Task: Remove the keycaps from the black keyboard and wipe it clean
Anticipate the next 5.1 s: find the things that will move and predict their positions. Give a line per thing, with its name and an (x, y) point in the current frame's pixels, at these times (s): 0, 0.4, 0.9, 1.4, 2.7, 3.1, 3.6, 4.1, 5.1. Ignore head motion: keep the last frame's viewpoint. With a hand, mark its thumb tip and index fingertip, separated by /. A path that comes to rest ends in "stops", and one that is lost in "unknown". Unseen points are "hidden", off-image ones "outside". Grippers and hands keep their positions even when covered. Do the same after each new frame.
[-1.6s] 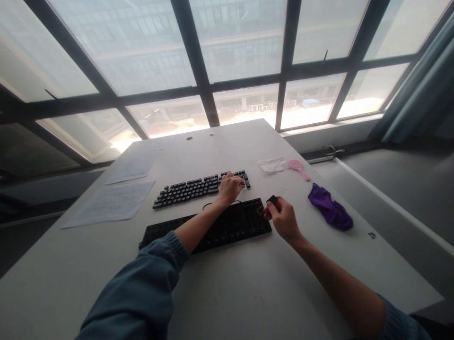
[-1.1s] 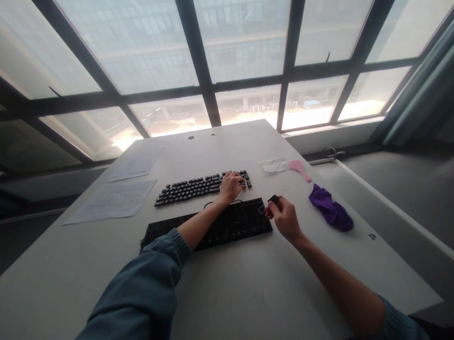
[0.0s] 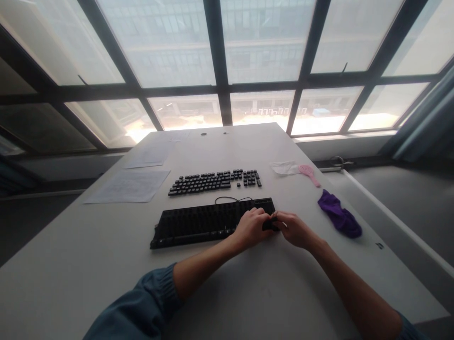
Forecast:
wire keycap puller with black handle: (276, 219) (276, 214) (280, 209) (279, 207) (283, 204) (277, 207) stops
small black keycap: hidden hidden (273, 222) (273, 216) hidden (255, 187) stops
wide black keycap: hidden hidden hidden hidden hidden hidden hidden (258, 219) (246, 190)
left hand: (273, 233)/(270, 223) (273, 228)/(273, 224) (271, 226)/(272, 221) (270, 223)/(275, 223) (258, 188)/(257, 187) (264, 234)/(262, 224) (267, 230)/(267, 226) (261, 222)/(264, 222) (247, 194)/(250, 191)
right hand: (276, 222)/(272, 227) (276, 218)/(274, 219) (277, 213)/(278, 218) (275, 211)/(277, 217) (280, 207)/(280, 211) (274, 210)/(274, 215) stops

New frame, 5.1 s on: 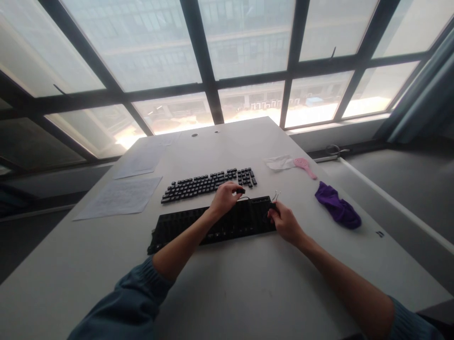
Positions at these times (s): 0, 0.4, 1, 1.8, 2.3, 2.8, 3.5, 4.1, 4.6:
wire keycap puller with black handle: (272, 206) (273, 207) (273, 207) (272, 206) (267, 211) (256, 212) (243, 225) (249, 214) (247, 224)
black keyboard: (214, 223) (214, 223) (214, 223) (214, 223) (214, 223) (214, 223) (214, 223) (204, 233) (201, 235)
left hand: (242, 195)/(245, 192) (243, 189)/(245, 185) (243, 187)/(244, 188) (245, 188)/(245, 188) (243, 208)/(244, 208) (245, 238)/(245, 231) (240, 242)/(238, 234) (245, 235)/(246, 231) (242, 231)/(242, 227)
right hand: (271, 210)/(270, 214) (271, 211)/(270, 214) (270, 211)/(269, 213) (270, 211)/(269, 213) (264, 215)/(264, 217) (253, 218)/(255, 220) (244, 229)/(241, 232) (246, 221)/(247, 223) (245, 225)/(243, 230)

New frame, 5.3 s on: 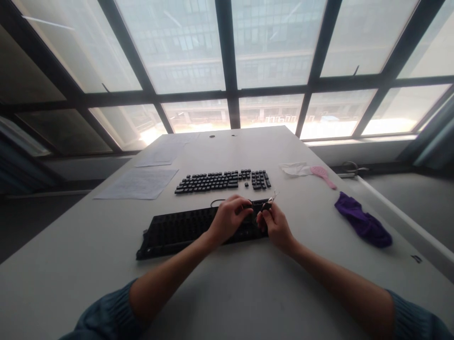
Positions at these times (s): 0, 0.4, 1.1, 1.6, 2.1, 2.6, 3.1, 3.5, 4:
wire keycap puller with black handle: (266, 207) (265, 208) (264, 208) (262, 211) (250, 223) (259, 215) (260, 211) stops
small black keycap: (250, 206) (249, 189) stops
small black keycap: hidden hidden hidden hidden hidden (252, 228) (254, 223) (244, 192) (248, 188)
left hand: (252, 209)/(252, 205) (251, 190)/(250, 190) (253, 189)/(252, 189) (241, 210)/(244, 210) (243, 227)/(248, 227) (251, 234)/(253, 232) (251, 231)/(254, 228) (245, 195)/(245, 192) (248, 189)/(248, 187)
right hand: (263, 210)/(264, 214) (262, 213)/(263, 216) (260, 213)/(261, 216) (259, 216)/(259, 217) (250, 226)/(249, 231) (256, 222)/(255, 224) (257, 215)/(258, 219) stops

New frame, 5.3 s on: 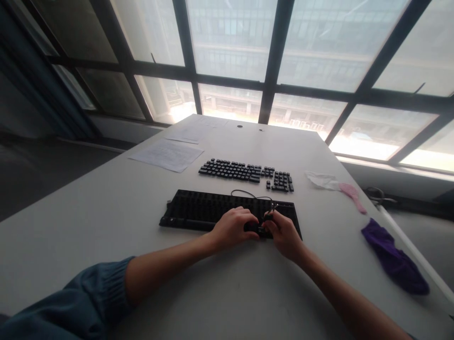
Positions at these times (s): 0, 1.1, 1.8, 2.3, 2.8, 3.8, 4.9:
wire keycap puller with black handle: (268, 216) (279, 215) (281, 211) (281, 210) (279, 211) (276, 215) (185, 199)
small black keycap: hidden (270, 226) (270, 224) (264, 187) stops
left hand: (259, 239)/(258, 226) (268, 233)/(268, 229) (267, 231)/(272, 230) (266, 187)/(264, 184) (266, 188)/(265, 183) (177, 206)/(181, 206) (163, 207)/(167, 201)
right hand: (267, 220)/(265, 224) (275, 219)/(273, 220) (275, 214)/(275, 218) (277, 213)/(276, 216) (275, 215)/(275, 218) (271, 221)/(270, 221) (181, 203)/(183, 206)

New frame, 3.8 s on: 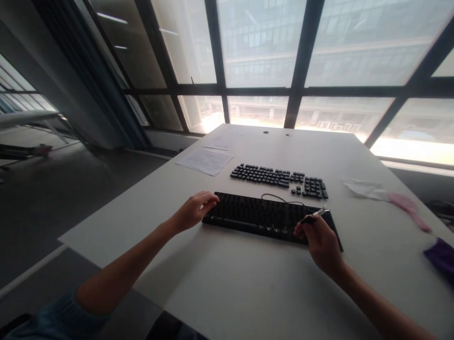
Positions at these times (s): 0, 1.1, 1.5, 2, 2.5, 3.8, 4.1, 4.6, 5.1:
wire keycap puller with black handle: (310, 219) (223, 198) (224, 196) (224, 195) (225, 196) (230, 193) (231, 193) (230, 192) (236, 189)
small black keycap: hidden (205, 202) (229, 179) stops
small black keycap: hidden hidden hidden hidden hidden (209, 188) (231, 177) (235, 180) (235, 181)
left hand: (217, 203)/(219, 203) (205, 203)/(207, 199) (230, 183)/(229, 179) (232, 183)/(230, 179) (221, 178)/(221, 175) (213, 192)/(212, 186) (234, 180)/(232, 178) (236, 183)/(236, 179) (214, 192)/(213, 193)
right hand: (305, 224)/(303, 225) (220, 201)/(221, 204) (222, 201)/(222, 203) (221, 201)/(222, 204) (221, 199)/(221, 202) (227, 195)/(228, 200) (227, 196)/(227, 198) (227, 195)/(228, 198) (233, 190)/(233, 194)

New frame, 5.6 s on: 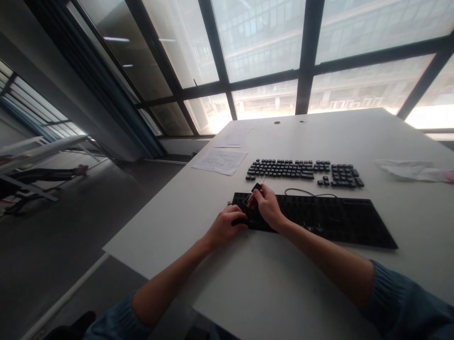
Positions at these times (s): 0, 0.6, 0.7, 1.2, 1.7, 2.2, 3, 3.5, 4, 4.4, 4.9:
wire keycap puller with black handle: (257, 189) (256, 189) (254, 189) (254, 188) (258, 186) (289, 177) (290, 186) stops
small black keycap: hidden (241, 175) (250, 173) (259, 175) stops
black spacebar keycap: hidden hidden hidden hidden hidden (279, 225) (279, 225) (279, 225) (278, 225) (257, 198) (250, 202)
left hand: (248, 225)/(248, 221) (243, 179)/(241, 175) (252, 175)/(250, 172) (260, 180)/(260, 176) (245, 171)/(247, 169) (271, 233)/(274, 223) (268, 225)/(273, 222) (270, 227)/(274, 224) (275, 226)/(277, 223) (259, 203)/(257, 200) (252, 207)/(249, 200)
right hand: (254, 189)/(255, 194) (252, 190)/(254, 194) (251, 191)/(253, 195) (251, 191)/(253, 195) (255, 187)/(256, 191) (286, 174)/(287, 181) (286, 187)/(288, 192) stops

